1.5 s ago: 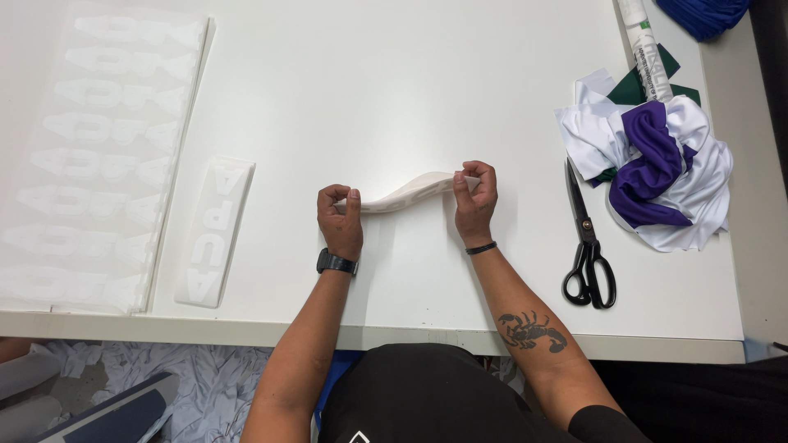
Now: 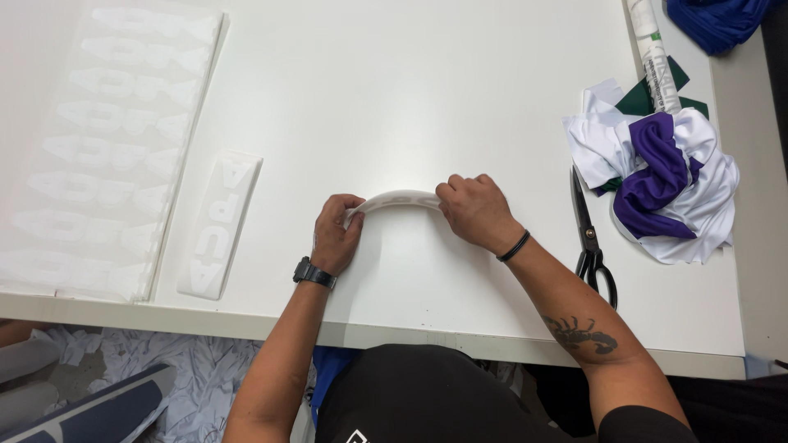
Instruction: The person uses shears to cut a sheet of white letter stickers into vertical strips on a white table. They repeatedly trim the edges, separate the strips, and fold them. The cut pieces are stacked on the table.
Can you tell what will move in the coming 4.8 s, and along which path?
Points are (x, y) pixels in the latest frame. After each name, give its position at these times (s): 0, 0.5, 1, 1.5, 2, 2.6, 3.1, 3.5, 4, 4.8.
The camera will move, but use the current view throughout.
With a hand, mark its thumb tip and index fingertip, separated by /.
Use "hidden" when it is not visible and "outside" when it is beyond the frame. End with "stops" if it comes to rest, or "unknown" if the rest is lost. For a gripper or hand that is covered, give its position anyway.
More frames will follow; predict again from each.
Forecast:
stack of white letter sticker strips: (406, 198) (418, 199) (419, 201) (417, 203) (419, 214) (390, 165) (412, 237) (389, 219) (432, 263) (405, 253)
left hand: (361, 210)/(362, 202) (370, 209)/(373, 202) (374, 212)/(372, 203) (374, 213)/(377, 207) (369, 212)/(368, 207) (396, 222)/(419, 208) (390, 196)/(408, 168) (388, 205)/(418, 180) (426, 234)/(476, 253) (416, 236)/(447, 232)
right hand: (444, 204)/(449, 201) (467, 259)/(466, 185) (467, 245)/(455, 213) (467, 240)/(459, 217) (478, 212)/(486, 215) (468, 205)/(470, 211) (446, 310)/(450, 303) (428, 325)/(435, 277) (480, 242)/(439, 185) (444, 208)/(436, 191)

